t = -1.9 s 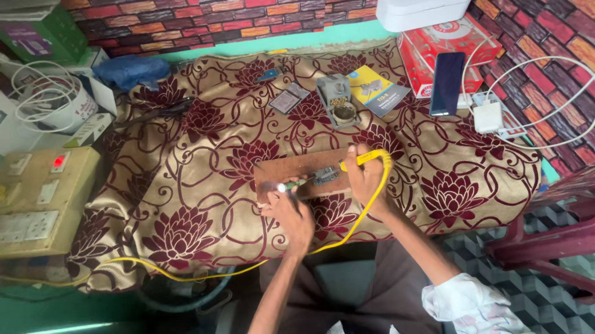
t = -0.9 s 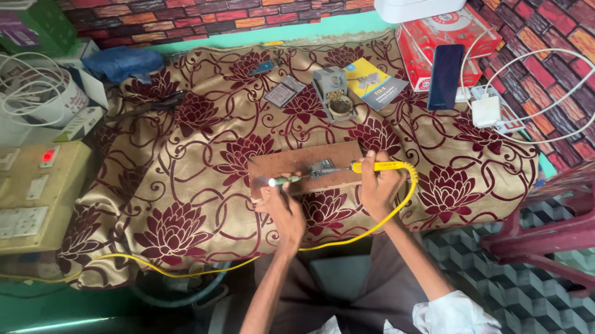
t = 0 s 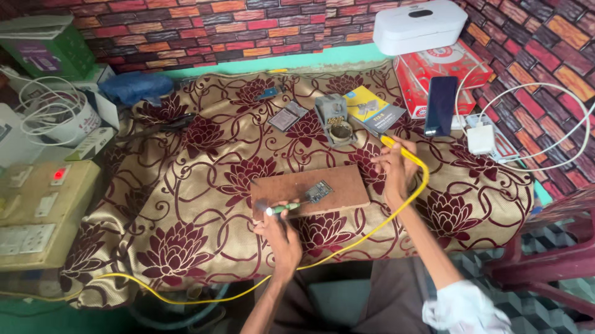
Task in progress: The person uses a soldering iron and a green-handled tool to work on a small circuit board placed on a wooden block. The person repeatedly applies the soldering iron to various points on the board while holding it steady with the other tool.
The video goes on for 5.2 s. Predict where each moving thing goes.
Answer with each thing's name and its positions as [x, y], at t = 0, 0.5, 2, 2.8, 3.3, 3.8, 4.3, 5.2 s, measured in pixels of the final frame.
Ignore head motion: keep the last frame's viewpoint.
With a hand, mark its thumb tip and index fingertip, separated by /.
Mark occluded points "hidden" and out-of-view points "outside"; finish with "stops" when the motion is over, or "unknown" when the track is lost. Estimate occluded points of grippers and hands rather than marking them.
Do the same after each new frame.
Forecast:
yellow soldering iron: [391, 144] [415, 129] [404, 214] [396, 217] [390, 208] [403, 207] [398, 194] [416, 199]
green-handled tool: [281, 209] [330, 187] [312, 221] [298, 229] [305, 217] [308, 206] [319, 212] [335, 214]
small circuit board: [318, 191] [318, 191] [346, 209] [336, 218] [333, 201] [341, 195] [353, 196] [357, 194]
left hand: [282, 217]/[284, 207] [333, 201]/[333, 186] [314, 230]/[317, 219] [300, 233]/[301, 226] [305, 220]/[308, 212] [309, 212]/[311, 203] [319, 218]/[323, 210] [335, 222]/[338, 213]
right hand: [397, 144]/[392, 140] [410, 131]/[407, 123] [414, 207]/[402, 212] [412, 213]/[396, 214] [403, 203]/[392, 205] [418, 201]/[405, 204] [408, 189]/[396, 191] [427, 194]/[414, 196]

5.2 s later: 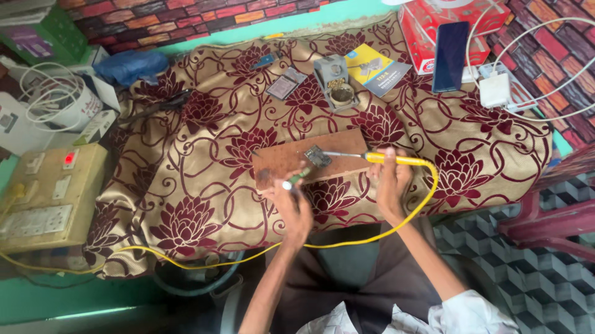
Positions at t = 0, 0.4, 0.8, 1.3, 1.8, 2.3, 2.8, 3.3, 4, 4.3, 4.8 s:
yellow soldering iron: [378, 158] [409, 170] [406, 171] [399, 169] [395, 154] [387, 151] [395, 147] [406, 141] [380, 145] [360, 152] [335, 131]
green-handled tool: [296, 179] [309, 150] [309, 152] [303, 179] [288, 179] [280, 166] [288, 163] [302, 158] [281, 161] [270, 171] [263, 169]
left hand: [296, 187]/[298, 177] [312, 167]/[310, 151] [315, 171]/[312, 155] [307, 196]/[302, 174] [291, 192]/[292, 178] [281, 176]/[283, 165] [290, 174]/[291, 160] [301, 169]/[303, 155] [280, 172]/[281, 161] [271, 185]/[273, 170] [266, 184]/[267, 166]
right hand: [389, 151]/[377, 156] [423, 164]/[409, 168] [419, 165]/[405, 170] [411, 162]/[399, 165] [411, 148]/[397, 147] [401, 141]/[386, 146] [410, 138]/[394, 143] [421, 135]/[407, 136] [389, 138]/[383, 142] [365, 145]/[366, 149] [339, 118]/[348, 133]

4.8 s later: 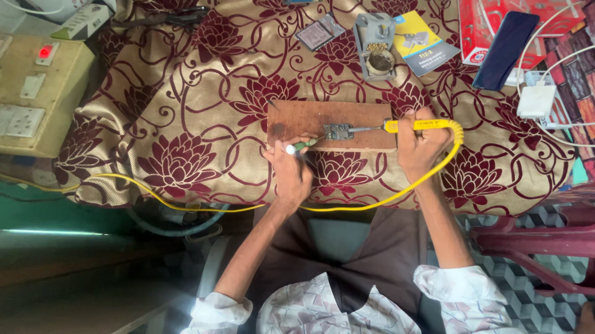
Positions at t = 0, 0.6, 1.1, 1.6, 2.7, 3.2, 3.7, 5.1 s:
yellow soldering iron: [398, 126] [431, 125] [446, 80] [459, 87] [460, 137] [457, 127] [447, 125] [473, 110]
green-handled tool: [299, 146] [299, 145] [318, 141] [321, 145] [343, 141] [334, 132] [329, 129] [323, 139]
left hand: [298, 163]/[306, 144] [301, 166]/[303, 148] [318, 160]/[322, 141] [322, 165]/[327, 146] [343, 153]/[348, 141] [333, 138]/[339, 130] [325, 143]/[332, 129] [325, 159]/[329, 141]
right hand: [408, 113]/[412, 133] [442, 128]/[437, 122] [448, 76]/[445, 65] [467, 84]/[461, 76] [483, 127]/[462, 132] [479, 117]/[458, 122] [466, 116]/[449, 121] [483, 104]/[474, 109]

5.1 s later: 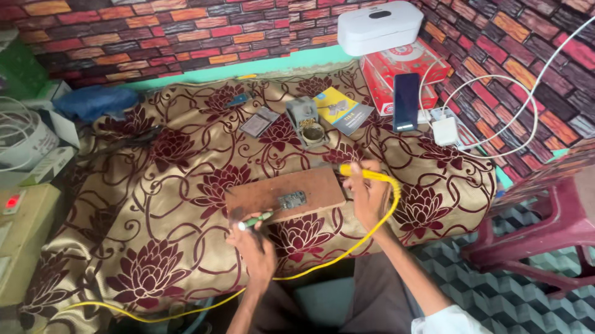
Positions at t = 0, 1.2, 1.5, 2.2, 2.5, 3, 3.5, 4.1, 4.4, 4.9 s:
yellow soldering iron: [351, 171] [365, 187] [370, 187] [351, 197] [343, 189] [364, 153] [341, 131] [376, 174] [372, 177] [368, 181]
green-handled tool: [253, 221] [255, 216] [266, 210] [260, 218] [255, 219] [253, 222] [256, 206] [266, 206] [272, 199] [267, 204]
left hand: [260, 237]/[258, 222] [262, 232]/[259, 216] [271, 226]/[271, 216] [262, 229]/[263, 218] [260, 231]/[263, 219] [257, 237]/[258, 221] [259, 219]/[261, 208] [269, 220]/[270, 206] [275, 211]/[274, 197] [270, 216]/[272, 204]
right hand: [355, 166]/[353, 169] [380, 177]/[367, 182] [383, 180]/[373, 186] [357, 189]/[358, 199] [349, 181]/[352, 192] [372, 156]/[368, 148] [342, 132]/[339, 124] [396, 167]/[378, 169] [388, 168]/[375, 172] [382, 173]/[371, 178]

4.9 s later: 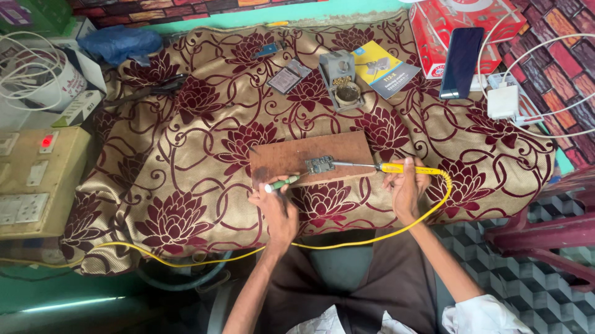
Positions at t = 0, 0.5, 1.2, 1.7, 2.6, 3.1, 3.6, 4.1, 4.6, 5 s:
yellow soldering iron: [393, 168] [403, 175] [396, 174] [375, 187] [336, 146] [355, 168] [401, 139] [373, 113] [420, 132] [426, 161]
green-handled tool: [279, 184] [281, 191] [281, 188] [272, 193] [269, 183] [270, 197] [269, 200] [272, 189] [284, 198] [299, 188]
left hand: [281, 197]/[284, 185] [284, 206]/[286, 190] [283, 203]/[287, 187] [274, 210]/[277, 193] [271, 197]/[274, 183] [273, 216]/[273, 195] [275, 220]/[272, 196] [278, 210]/[275, 184] [293, 219]/[291, 197] [306, 208]/[306, 188]
right hand: [411, 161]/[397, 164] [426, 166]/[406, 168] [413, 164]/[401, 170] [384, 177]/[378, 181] [333, 129]/[343, 148] [359, 156]/[366, 174] [405, 144]/[409, 136] [373, 113]/[372, 101] [433, 132]/[422, 125] [448, 154]/[426, 156]

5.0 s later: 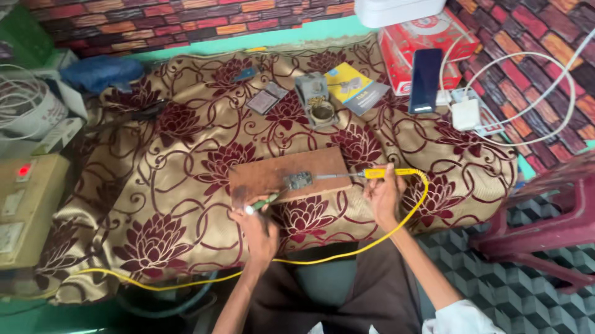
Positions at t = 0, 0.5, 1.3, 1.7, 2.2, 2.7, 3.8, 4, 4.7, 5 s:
yellow soldering iron: [376, 173] [367, 174] [362, 181] [362, 184] [357, 189] [357, 189] [298, 162] [301, 160] [283, 176] [300, 168]
green-handled tool: [259, 204] [257, 201] [254, 206] [253, 209] [249, 214] [252, 213] [241, 185] [249, 190] [238, 203] [236, 208]
left hand: [267, 223]/[265, 204] [261, 218]/[262, 198] [257, 224]/[260, 203] [256, 227]/[258, 206] [250, 228]/[252, 210] [253, 226]/[256, 208] [244, 203]/[243, 184] [251, 207]/[254, 186] [238, 221]/[240, 202] [238, 229]/[244, 208]
right hand: [394, 166]/[376, 168] [382, 166]/[367, 169] [375, 172]/[364, 176] [377, 175]/[364, 178] [370, 179]/[358, 182] [369, 181]/[359, 184] [294, 155]/[305, 165] [296, 156]/[303, 162] [277, 168]/[287, 174] [296, 160]/[300, 168]

